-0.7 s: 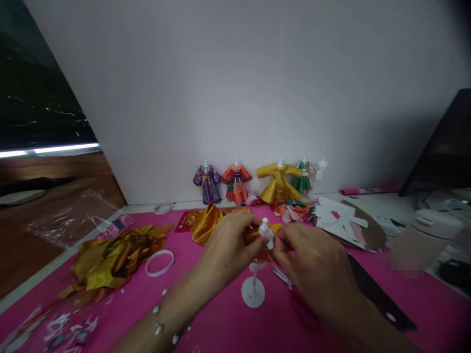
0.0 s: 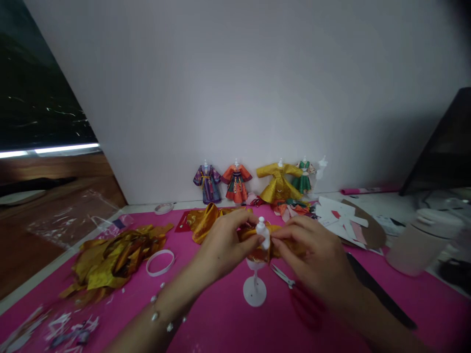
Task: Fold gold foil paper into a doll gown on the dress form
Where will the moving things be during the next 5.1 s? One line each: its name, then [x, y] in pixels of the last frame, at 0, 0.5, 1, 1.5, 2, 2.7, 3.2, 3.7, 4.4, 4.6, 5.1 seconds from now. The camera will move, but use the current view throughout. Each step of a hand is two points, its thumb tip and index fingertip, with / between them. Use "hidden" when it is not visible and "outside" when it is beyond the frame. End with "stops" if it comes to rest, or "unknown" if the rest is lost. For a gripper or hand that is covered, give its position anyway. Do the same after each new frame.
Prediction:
gold foil doll gown: [254, 240] [261, 247] [260, 246] [268, 246] [274, 248] [274, 249] [270, 250] [257, 244] stops
white miniature dress form: [260, 247] [261, 248] [261, 245] [261, 236] [262, 234] [261, 236] [259, 239] [259, 243] [265, 240] stops
left hand: [258, 236]/[260, 235] [264, 237]/[263, 228] [250, 229]/[252, 228] [263, 236]/[264, 240] [262, 234]/[262, 237] [264, 237]/[262, 237] [266, 238]/[259, 235] [238, 243]/[237, 241] [259, 273]/[260, 272] [259, 271]/[263, 270] [252, 262]/[258, 268]
right hand: [277, 236]/[273, 242] [273, 232]/[269, 229] [271, 229]/[267, 227] [272, 229]/[267, 228] [272, 229]/[269, 230] [270, 229]/[269, 234] [262, 231]/[255, 220] [262, 228]/[262, 228] [267, 229]/[265, 227] [265, 232]/[264, 231] [266, 233]/[265, 231]

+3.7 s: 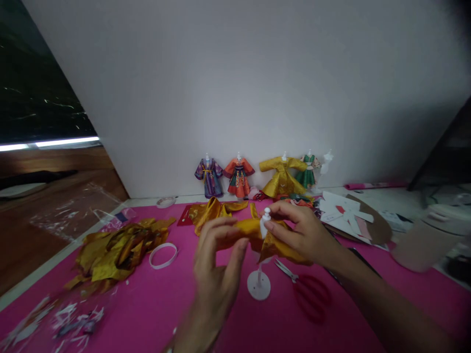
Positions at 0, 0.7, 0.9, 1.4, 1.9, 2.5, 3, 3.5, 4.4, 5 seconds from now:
left hand: [243, 239]/[241, 237] [263, 268]/[263, 267] [263, 266]/[266, 265] [255, 257]/[262, 263] [262, 257]/[261, 267] [262, 265]/[253, 259] [260, 267]/[254, 262] [260, 267]/[254, 261] [257, 265]/[249, 262] [260, 268]/[249, 269]
right hand: [267, 223]/[267, 223] [272, 224]/[270, 222] [271, 227]/[269, 226] [271, 228]/[269, 226] [271, 228]/[268, 225] [271, 228]/[267, 225] [272, 226]/[266, 219] [270, 229]/[262, 218] [270, 242]/[260, 217] [267, 240]/[258, 214]

